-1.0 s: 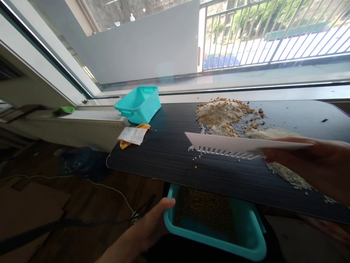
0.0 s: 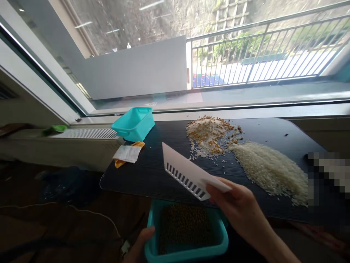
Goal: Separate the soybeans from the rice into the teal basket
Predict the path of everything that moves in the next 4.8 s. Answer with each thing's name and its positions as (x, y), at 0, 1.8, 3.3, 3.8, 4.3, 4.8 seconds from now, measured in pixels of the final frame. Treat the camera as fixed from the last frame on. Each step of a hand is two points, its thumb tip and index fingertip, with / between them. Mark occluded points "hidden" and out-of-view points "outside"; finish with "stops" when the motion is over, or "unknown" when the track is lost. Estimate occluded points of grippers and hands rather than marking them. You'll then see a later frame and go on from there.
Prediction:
white slotted plastic scraper: (189, 174) (218, 140) (177, 143) (190, 146) (191, 153) (175, 163)
teal basket with soybeans: (186, 230) hidden (198, 231) (200, 230) (200, 232) (189, 230)
small pile of mixed rice and soybeans: hidden (207, 150) (198, 156) (196, 159) (195, 161) (185, 159)
right hand: (211, 186)/(204, 182) (229, 149)/(227, 142) (191, 142)/(191, 138) (205, 148)/(201, 144) (209, 154)/(202, 150) (191, 162)/(183, 159)

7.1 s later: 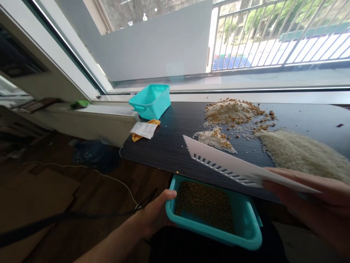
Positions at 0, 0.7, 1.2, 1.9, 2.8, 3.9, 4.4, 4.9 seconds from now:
white slotted plastic scraper: (235, 165) (224, 152) (223, 148) (222, 142) (219, 150) (271, 138) (269, 140) hidden
teal basket with soybeans: (212, 210) (196, 203) (197, 201) (196, 200) (196, 199) (213, 212) (227, 217) (230, 219)
left hand: (176, 190)/(191, 196) (163, 188)/(177, 191) (164, 186)/(179, 189) (164, 185)/(178, 190) (164, 185)/(178, 188) (178, 196)/(195, 205) (189, 199)/(207, 207) (187, 202)/(204, 203)
right hand: (257, 183)/(250, 172) (253, 161)/(242, 153) unknown

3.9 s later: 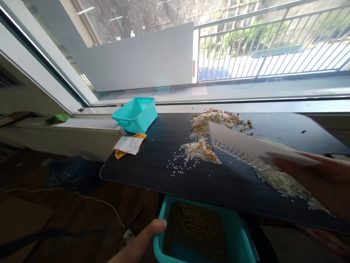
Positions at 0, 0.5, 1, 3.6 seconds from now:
white slotted plastic scraper: (249, 148) (247, 152) hidden (251, 166)
teal basket with soybeans: (202, 233) (217, 237) (220, 240) (217, 242)
left hand: (164, 219)/(184, 226) (176, 222)/(197, 226) (174, 226)/(193, 222) (174, 215)/(190, 221)

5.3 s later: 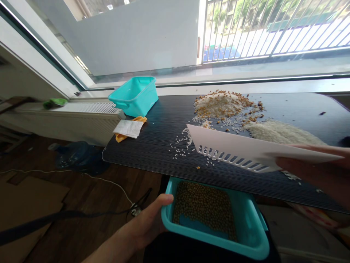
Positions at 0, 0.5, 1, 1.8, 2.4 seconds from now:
white slotted plastic scraper: (246, 150) (257, 142) (266, 135) (242, 127) hidden

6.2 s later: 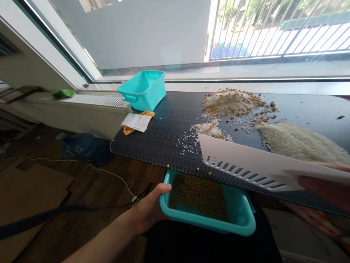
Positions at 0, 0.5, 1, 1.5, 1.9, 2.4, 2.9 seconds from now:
white slotted plastic scraper: hidden hidden (217, 179) (262, 114) (244, 119) (242, 133) (243, 139)
teal basket with soybeans: (207, 201) (201, 201) (188, 197) (219, 207) (220, 206) (221, 208) (222, 209)
small pile of mixed rice and soybeans: hidden (213, 138) (213, 138) (213, 138) (213, 138) (214, 142) (213, 146)
left hand: (170, 183)/(185, 189) (167, 184)/(182, 189) (156, 184)/(172, 187) (178, 188)/(191, 188) (180, 187)/(195, 192) (182, 185)/(198, 193) (183, 186)/(197, 196)

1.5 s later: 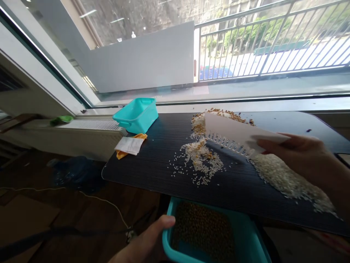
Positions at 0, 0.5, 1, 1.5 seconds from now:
white slotted plastic scraper: (238, 134) (224, 139) (223, 153) (224, 159)
small pile of mixed rice and soybeans: (201, 158) (201, 158) (201, 162) (200, 166)
left hand: (169, 215)/(185, 213) (171, 214)/(189, 217) (174, 211)/(191, 219) (175, 212)/(191, 222)
right hand: (257, 140)/(253, 139) (242, 145)/(239, 144) (250, 161)/(245, 155) (247, 167)/(243, 162)

